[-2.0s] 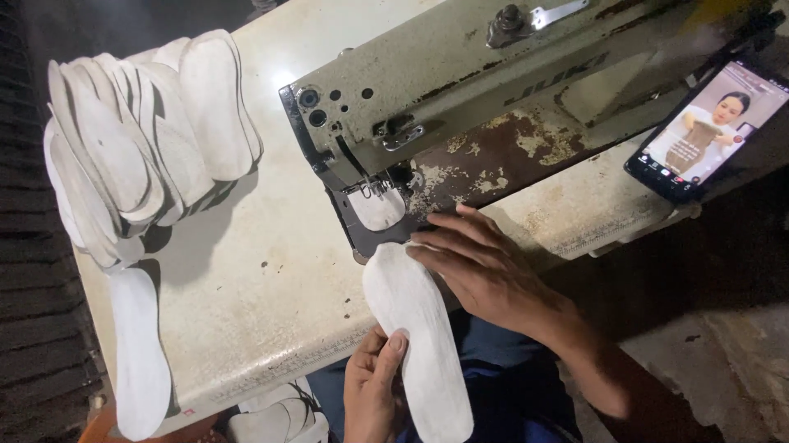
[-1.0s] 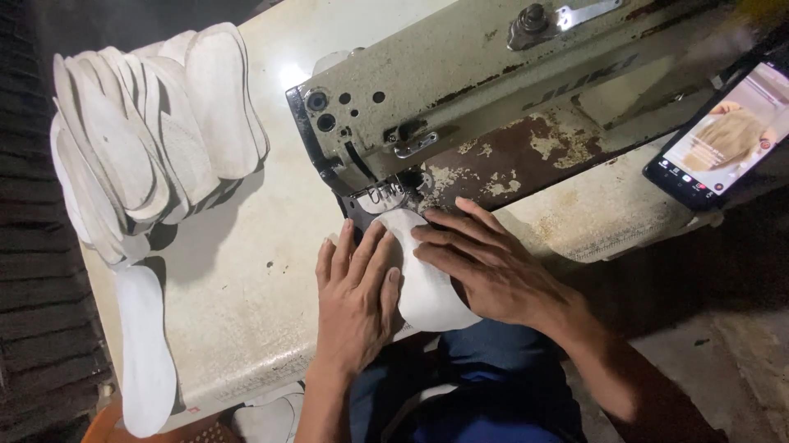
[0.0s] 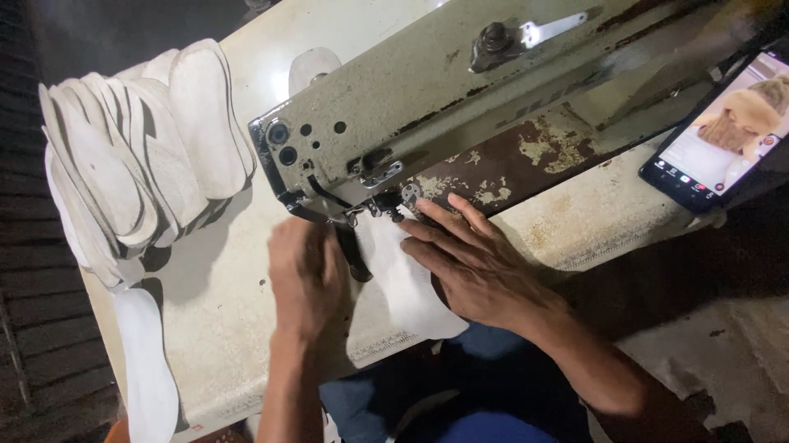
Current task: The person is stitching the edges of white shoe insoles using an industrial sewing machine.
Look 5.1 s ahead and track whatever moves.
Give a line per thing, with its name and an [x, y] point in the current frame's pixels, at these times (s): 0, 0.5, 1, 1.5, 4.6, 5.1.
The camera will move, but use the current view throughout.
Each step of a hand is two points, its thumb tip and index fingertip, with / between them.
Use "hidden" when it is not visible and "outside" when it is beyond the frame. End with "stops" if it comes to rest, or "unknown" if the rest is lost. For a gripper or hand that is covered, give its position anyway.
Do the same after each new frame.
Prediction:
white insole: [314, 70] [319, 60] [290, 61] [62, 137] [212, 130] [212, 130]
white insole: [404, 273] [408, 268] [408, 279] [386, 292] [378, 255] [381, 256]
left hand: [323, 232]/[328, 246] [348, 146]/[343, 150] [307, 107]/[310, 113] [29, 147]/[5, 136] unknown
right hand: [432, 255]/[405, 246] [434, 286]/[402, 244] [425, 295]/[381, 277] [419, 305]/[379, 287] [397, 311]/[396, 289] [399, 300]/[399, 283]

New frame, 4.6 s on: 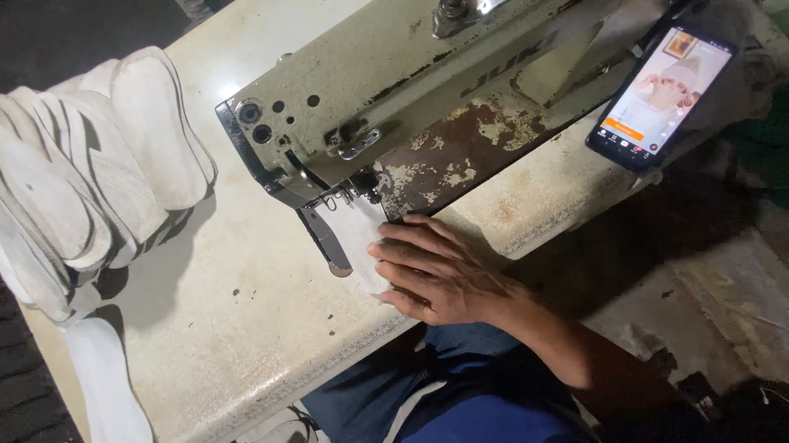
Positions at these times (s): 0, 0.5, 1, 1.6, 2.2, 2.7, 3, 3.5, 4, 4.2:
white insole: [357, 234] [361, 234] [356, 223] [351, 226] [363, 218] [351, 209] stops
white insole: hidden [336, 378] [386, 308] [392, 336] [391, 319] [398, 324] [401, 330] [399, 318] [403, 302] [401, 295]
right hand: [381, 294]/[378, 273] [383, 283]/[381, 265] [397, 270]/[372, 273] [397, 267]/[374, 246] [414, 264]/[376, 264] [401, 269]/[384, 265] [407, 259]/[386, 258] [412, 254]/[380, 244] stops

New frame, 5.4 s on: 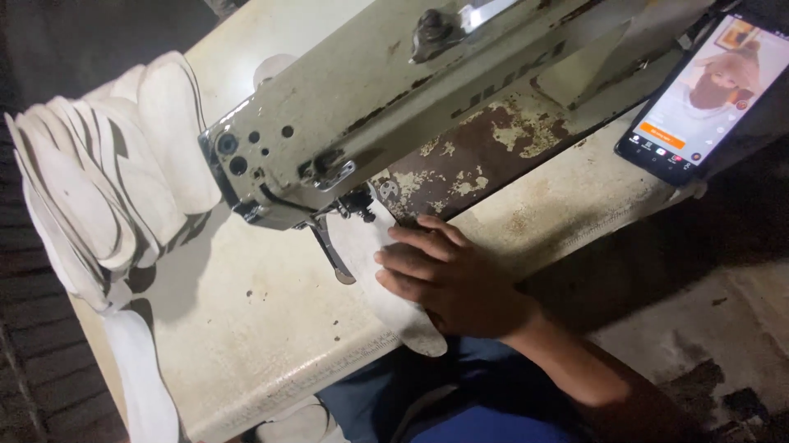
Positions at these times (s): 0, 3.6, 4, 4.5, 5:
white insole: [376, 268] [336, 243] [341, 232] [352, 241] [350, 236]
dirty off-white insole: hidden hidden hidden [336, 350] [359, 322]
right hand: [402, 280]/[381, 279] [379, 306]/[356, 256] [378, 296]/[370, 245] [378, 295]/[371, 238] [384, 290]/[369, 240]

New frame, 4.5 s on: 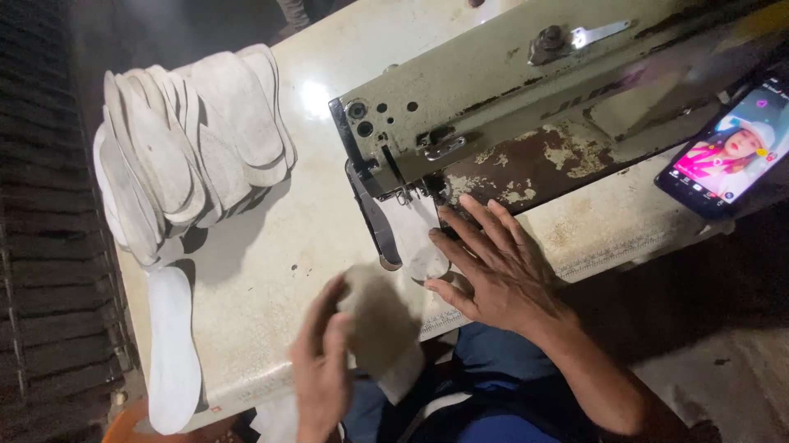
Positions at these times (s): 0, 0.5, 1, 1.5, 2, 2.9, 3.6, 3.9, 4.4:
white insole: [413, 229] [413, 224] [412, 215] stops
dirty off-white insole: [382, 330] [409, 305] [428, 281] [438, 285] [426, 284] [438, 300] [436, 293] [439, 288] [443, 283]
left hand: [347, 320]/[342, 283] [396, 293]/[370, 256] [416, 299]/[419, 269] [424, 288]/[424, 252] [435, 361]/[425, 292] [416, 336]/[427, 293] [413, 317]/[421, 287] [411, 311]/[419, 278] [409, 290]/[424, 264]
right hand: [427, 284]/[430, 230] [434, 280]/[429, 231] [442, 277]/[424, 240] [445, 272]/[428, 239] [441, 271]/[426, 233] [469, 266]/[434, 237] [458, 268]/[436, 241] [472, 262]/[438, 238] [473, 257]/[442, 233]

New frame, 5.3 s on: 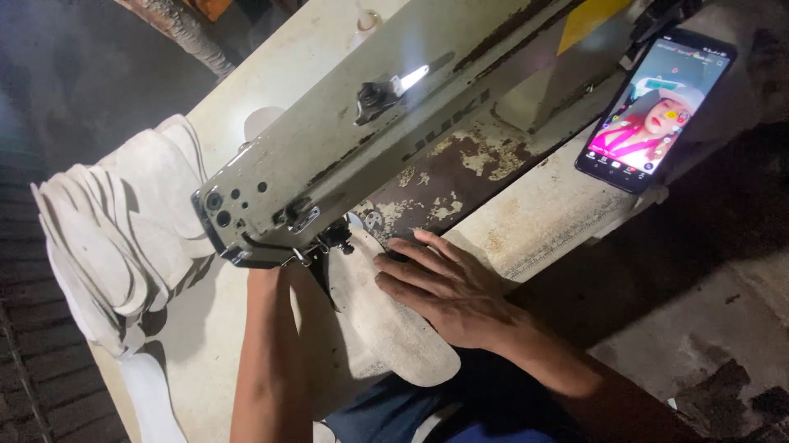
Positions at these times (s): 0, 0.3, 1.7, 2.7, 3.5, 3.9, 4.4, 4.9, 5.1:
white insole: [263, 123] [261, 121] [186, 186] stops
dirty off-white insole: [385, 308] [382, 302] [366, 285] [356, 260] [341, 255] [339, 249] [354, 231] [349, 230] [333, 227]
left hand: [316, 224]/[313, 232] [318, 202]/[314, 206] outside outside outside outside/[318, 438] outside outside outside
right hand: [411, 291]/[374, 280] [407, 295]/[371, 281] [416, 301]/[369, 300] [420, 311]/[379, 298] [391, 303]/[370, 300] [386, 299]/[368, 295] [411, 289]/[397, 279] [407, 291]/[391, 275] [397, 296]/[380, 277]

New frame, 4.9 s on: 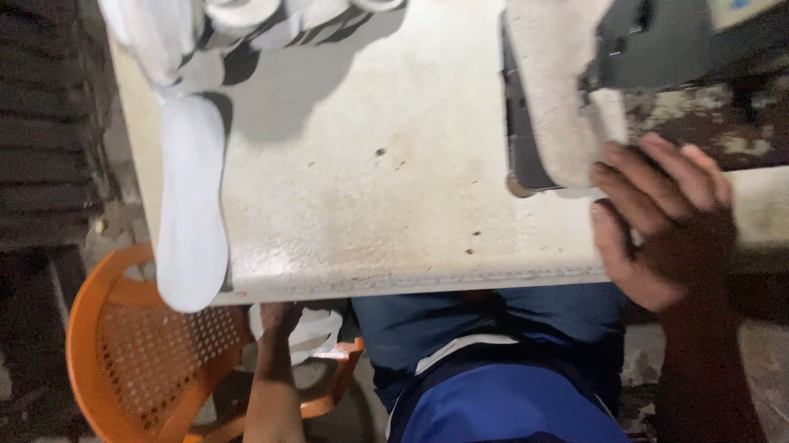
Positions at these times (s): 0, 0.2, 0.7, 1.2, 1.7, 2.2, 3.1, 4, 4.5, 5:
dirty off-white insole: [561, 86] [558, 68] [567, 60] [592, 105] [592, 105] [592, 105] [592, 105] outside outside hidden
white insole: hidden hidden hidden [429, 309] [608, 252] [608, 244] [600, 212] [594, 205] [580, 168] [581, 150]
left hand: [299, 299]/[287, 297] [297, 291]/[286, 296] [292, 302]/[289, 299] [402, 299]/[388, 277] [574, 247]/[543, 201] [595, 287]/[576, 240] [483, 66]/[477, 66] outside [281, 320]/[300, 309] [329, 340]/[310, 309]
right hand: [601, 203]/[593, 174] [597, 203]/[594, 169] [606, 203]/[610, 158] [611, 224]/[647, 175] [660, 213]/[636, 193] [662, 187]/[621, 162] [648, 207]/[610, 197] [644, 218]/[601, 197] [639, 224]/[594, 203] [626, 217]/[588, 201]

